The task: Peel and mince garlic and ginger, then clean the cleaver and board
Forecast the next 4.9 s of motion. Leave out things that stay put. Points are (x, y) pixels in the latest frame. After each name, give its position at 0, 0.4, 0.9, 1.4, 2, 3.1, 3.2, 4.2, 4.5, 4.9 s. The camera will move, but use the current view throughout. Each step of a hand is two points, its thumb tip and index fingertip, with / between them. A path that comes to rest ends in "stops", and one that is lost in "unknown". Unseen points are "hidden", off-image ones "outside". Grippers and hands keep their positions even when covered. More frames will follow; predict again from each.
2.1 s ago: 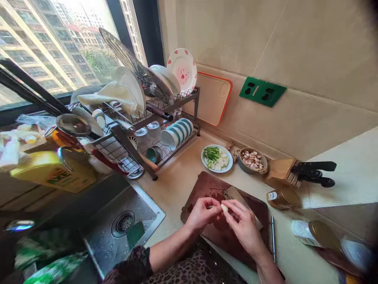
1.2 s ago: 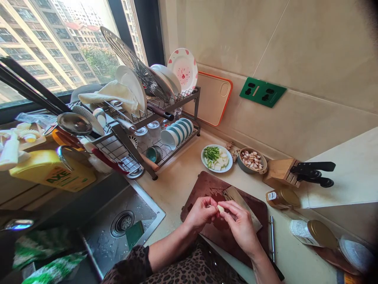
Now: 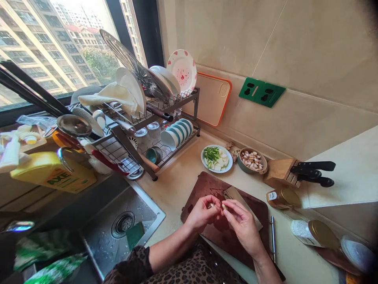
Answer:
left hand: (223, 208)/(221, 208) (224, 206)/(222, 211) (224, 209)/(221, 213) (223, 208)/(218, 212) (225, 206)/(219, 206) (220, 202)/(220, 205) (221, 203)/(220, 206) (222, 213)/(213, 212) (221, 213)/(213, 210) (224, 209)/(222, 207)
right hand: (224, 210)/(220, 204) (225, 208)/(218, 203) (224, 210)/(218, 208) (222, 210)/(220, 205) (228, 207)/(226, 201) (231, 210)/(230, 203) (231, 211)/(230, 202) (224, 215)/(221, 211) (222, 215)/(222, 210) (231, 213)/(231, 205)

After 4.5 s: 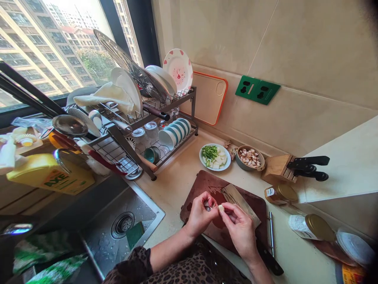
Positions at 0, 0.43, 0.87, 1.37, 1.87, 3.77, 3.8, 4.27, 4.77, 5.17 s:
plump garlic clove: (221, 208) (225, 205) (225, 203) (227, 214) hidden (229, 218) (229, 218) hidden hidden hidden
small garlic clove: hidden hidden hidden hidden hidden (240, 169) (234, 177) outside hidden hidden
left hand: (219, 209)/(211, 206) (221, 206)/(220, 204) (224, 204)/(221, 206) (210, 198)/(206, 200) (210, 201)/(207, 203) (207, 200)/(205, 211) (208, 204)/(206, 215) outside unknown
right hand: (220, 211)/(219, 207) (228, 208)/(228, 202) (227, 205)/(227, 199) (228, 211)/(226, 211) (224, 208)/(218, 209) (241, 169)/(238, 167) (236, 177)/(232, 172) outside unknown

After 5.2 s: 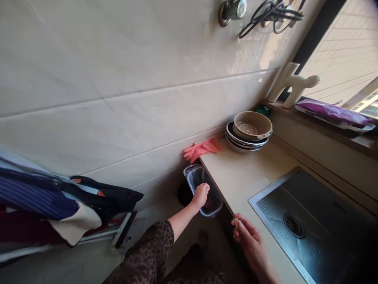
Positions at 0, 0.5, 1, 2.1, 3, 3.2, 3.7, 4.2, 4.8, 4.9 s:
small garlic clove: (236, 222) (217, 194) (211, 196) (208, 189) (213, 181) (212, 182) (209, 184) (212, 181) (210, 185) (210, 185)
left hand: (213, 191)/(213, 195) (209, 184)/(209, 187) (213, 194)/(208, 195) (207, 189)/(202, 189) (212, 182)/(210, 184) (213, 180)/(208, 182) (209, 184)/(203, 184) (209, 190)/(206, 189) (211, 182)/(206, 186) (212, 182)/(206, 186)
right hand: (238, 222)/(234, 216) (217, 193)/(216, 193) (213, 196)/(212, 196) (209, 188)/(207, 190) (215, 181)/(213, 182) (213, 182)/(212, 183) (211, 183)/(209, 185) (213, 180)/(211, 180) (212, 186)/(209, 185) (212, 186)/(209, 186)

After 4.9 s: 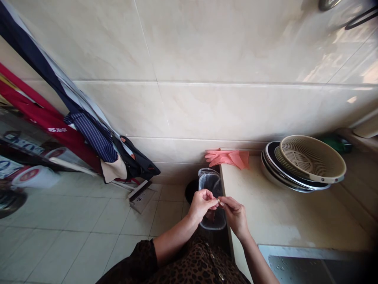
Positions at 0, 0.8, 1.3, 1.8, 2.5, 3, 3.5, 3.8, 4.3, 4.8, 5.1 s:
small garlic clove: (219, 201) (215, 203) (214, 204) (218, 200) (225, 198) (222, 201) (221, 203) (221, 203) (221, 202) (219, 201) (229, 201)
left hand: (221, 200)/(213, 199) (217, 202)/(210, 199) (216, 203)/(210, 199) (216, 204)/(214, 201) (219, 200)/(216, 201) (220, 203)/(215, 202) (220, 204)/(215, 203) (221, 203)/(213, 201) (220, 202)/(212, 200) (216, 200)/(213, 200) (215, 208)/(216, 208)
right hand: (220, 203)/(217, 200) (218, 204)/(213, 203) (217, 205)/(212, 204) (219, 200)/(217, 198) (226, 201)/(225, 195) (221, 203)/(220, 201) (221, 202)/(219, 203) (221, 202)/(219, 202) (221, 202)/(219, 198) (224, 202)/(222, 196) (230, 203)/(228, 198)

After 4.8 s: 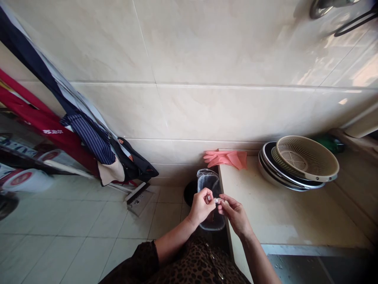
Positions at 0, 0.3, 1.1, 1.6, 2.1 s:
small garlic clove: (218, 201) (228, 201) (230, 201) hidden hidden
left hand: (214, 200)/(212, 201) (214, 208)/(215, 208) (214, 196)/(217, 191) (197, 183)/(203, 186) (203, 189)/(204, 186)
right hand: (223, 202)/(220, 196) (229, 203)/(226, 198) (231, 203)/(229, 197) (211, 214)/(204, 199) (216, 213)/(209, 199)

